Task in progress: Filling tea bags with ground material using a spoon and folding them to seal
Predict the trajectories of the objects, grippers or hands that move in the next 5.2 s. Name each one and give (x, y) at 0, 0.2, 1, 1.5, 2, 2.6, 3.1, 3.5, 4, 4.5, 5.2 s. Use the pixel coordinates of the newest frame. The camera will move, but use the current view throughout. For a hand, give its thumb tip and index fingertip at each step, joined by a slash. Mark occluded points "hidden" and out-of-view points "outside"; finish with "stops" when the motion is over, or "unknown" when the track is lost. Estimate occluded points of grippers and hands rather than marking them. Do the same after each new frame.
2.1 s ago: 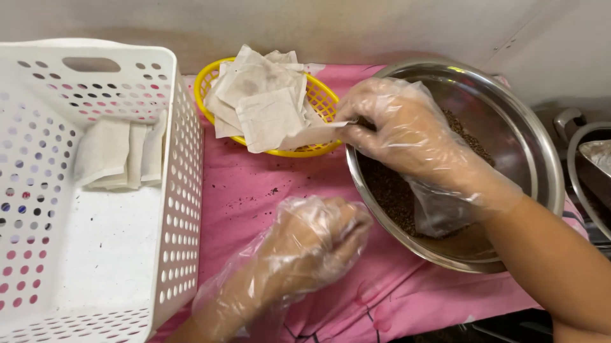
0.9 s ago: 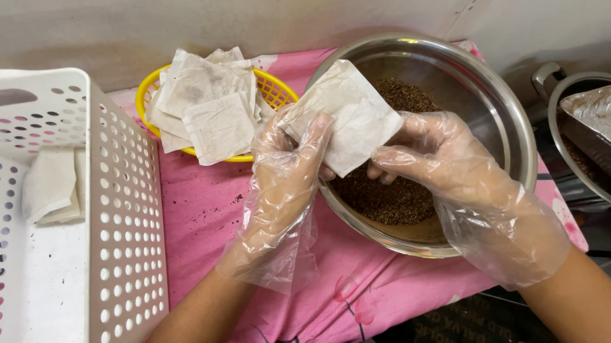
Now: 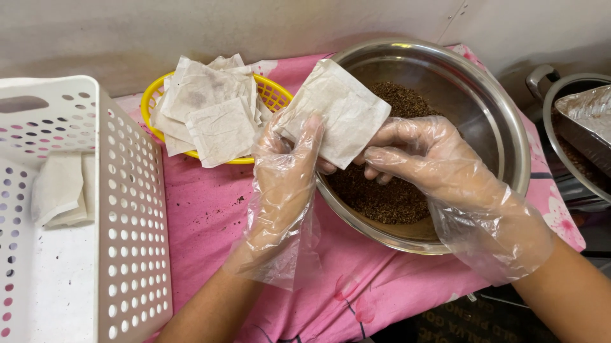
white paper tea bag: (334, 112) (337, 114) (409, 109) (389, 125) (370, 120) (373, 124) (372, 123) (370, 125) (385, 141) (370, 138) (367, 139)
left hand: (318, 117)/(319, 118) (320, 117)/(321, 122) (353, 117)/(338, 97) (402, 164)/(398, 154) (394, 147)/(376, 150) (389, 148)/(379, 154) (397, 147)/(379, 146) (385, 144)/(374, 153) (369, 132)/(343, 108) (384, 141)/(372, 113) (382, 143)/(374, 116)
right hand: (365, 155)/(358, 154) (364, 157)/(356, 152) (431, 132)/(441, 141) (406, 153)/(408, 157) (391, 153)/(393, 150) (388, 149)/(393, 155) (390, 153)/(391, 155) (391, 156)/(391, 160) (414, 157)/(413, 152) (411, 155)/(413, 155) (414, 135)/(404, 137)

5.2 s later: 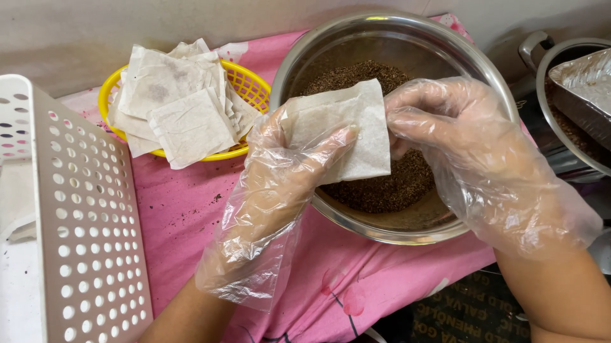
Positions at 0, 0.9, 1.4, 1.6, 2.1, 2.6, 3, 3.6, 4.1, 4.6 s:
white paper tea bag: (339, 130) (333, 127) (333, 121) (338, 117) (349, 141) (345, 140) (343, 138) (352, 160) (347, 149) (340, 157)
left hand: (354, 134)/(347, 103) (345, 128)/(336, 107) (328, 121)/(300, 89) (380, 157)/(328, 90) (374, 156)/(341, 80) (357, 150)/(339, 91) (343, 150)/(343, 93) (345, 150)/(368, 112) (326, 123)/(310, 154) (324, 126)/(333, 145)
right hand: (389, 123)/(380, 126) (374, 140)/(374, 142) (365, 139)/(379, 143) (366, 135)/(382, 140) (355, 163)/(364, 166) (355, 152)/(354, 158) (364, 130)/(362, 128) (369, 126)/(376, 126) (369, 123)/(374, 108) (358, 148)/(360, 140)

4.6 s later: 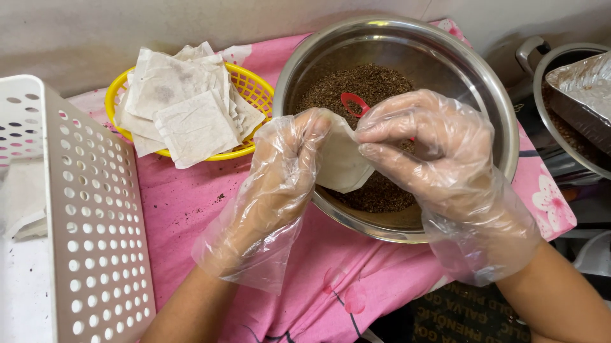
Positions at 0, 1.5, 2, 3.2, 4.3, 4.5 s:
white paper tea bag: (341, 154) (347, 119) (352, 116) (346, 116) (345, 118) (348, 121)
left hand: (325, 125)/(333, 143) (343, 122)/(341, 123) (349, 130)/(355, 129) (347, 129)/(351, 129) (351, 139)/(354, 136) (352, 140)/(353, 136)
right hand: (358, 145)/(359, 138) (373, 122)/(374, 123) (362, 133)/(364, 129) (356, 136)/(355, 130) (361, 132)/(359, 129) (365, 131)/(361, 130)

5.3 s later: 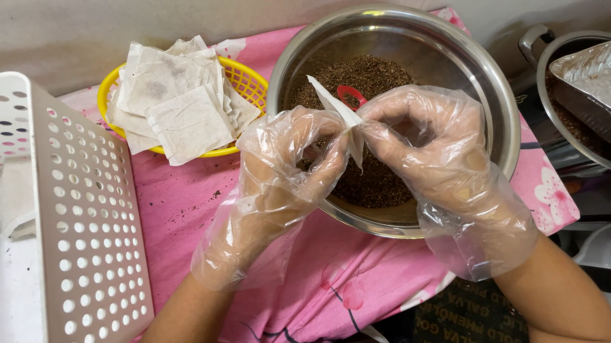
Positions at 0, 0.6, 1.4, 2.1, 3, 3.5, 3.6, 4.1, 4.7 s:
white paper tea bag: (345, 118) (340, 112) (332, 109) (327, 118) (343, 127) (332, 133) stops
left hand: (342, 141)/(344, 137) (343, 128)/(328, 123) (331, 131)/(327, 135) (332, 135)/(320, 146) (349, 141)/(322, 60) (343, 151)/(327, 78) (346, 153)/(332, 85) (341, 157)/(340, 100) (343, 143)/(326, 99)
right hand: (360, 124)/(358, 127) (360, 130)/(358, 127) (350, 146)/(354, 117) (361, 132)/(347, 122) (367, 130)/(347, 117) (366, 141)/(352, 136) (366, 141)/(350, 142) (345, 166)/(347, 155) (382, 113)/(381, 89)

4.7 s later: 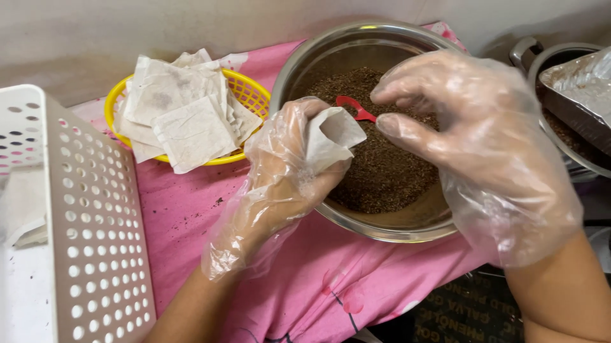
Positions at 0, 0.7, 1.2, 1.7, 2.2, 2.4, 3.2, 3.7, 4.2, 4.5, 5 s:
white paper tea bag: (331, 139) (322, 135) (321, 136) (323, 135) (328, 132) (332, 131) (316, 124) (321, 122) stops
red plastic spoon: (369, 117) (378, 120) (396, 91) (392, 126) (414, 101) (419, 89) (363, 105) (417, 77) (375, 129) (387, 117) (410, 88)
left hand: (342, 150)/(326, 109) (342, 144)/(315, 109) (339, 145)/(316, 110) (338, 145)/(313, 107) (342, 144)/(317, 106) (344, 145)/(320, 107) (341, 143)/(316, 93) (338, 139)/(309, 104) stops
right hand: (379, 122)/(378, 99) (402, 138)/(403, 116) (445, 107)/(415, 91) (417, 129)/(388, 120) (454, 97)/(429, 93) (459, 79)/(443, 78) (435, 102)/(396, 80) (482, 87)/(452, 63) (408, 130)/(387, 122) (425, 117)/(404, 111) (465, 77)/(439, 77)

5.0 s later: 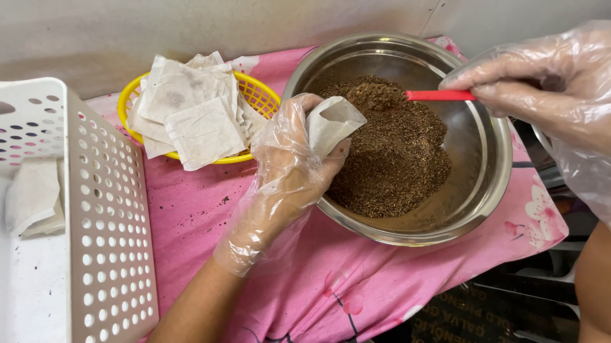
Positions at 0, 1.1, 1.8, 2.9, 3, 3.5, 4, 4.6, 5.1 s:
white paper tea bag: (332, 125) (327, 126) (330, 120) (339, 101) (336, 100) (344, 98) (323, 82) (313, 99) (322, 104)
red plastic spoon: (418, 95) (390, 99) (391, 128) (384, 127) hidden hidden hidden hidden hidden
left hand: (343, 140)/(318, 105) (345, 141)/(317, 102) (339, 142)/(323, 103) (313, 100)/(314, 132) (310, 96)/(309, 134) (310, 103)/(320, 123) (298, 94)/(302, 120) (324, 117)/(320, 133) (310, 109)/(320, 98)
right hand: (471, 87)/(446, 86) (451, 97)/(424, 77) (420, 133)/(406, 121) (348, 93)/(353, 92) (338, 115)/(338, 96) (334, 122)/(336, 97) (336, 128)/(338, 114) (344, 101)/(342, 93) (342, 104)/(349, 93)

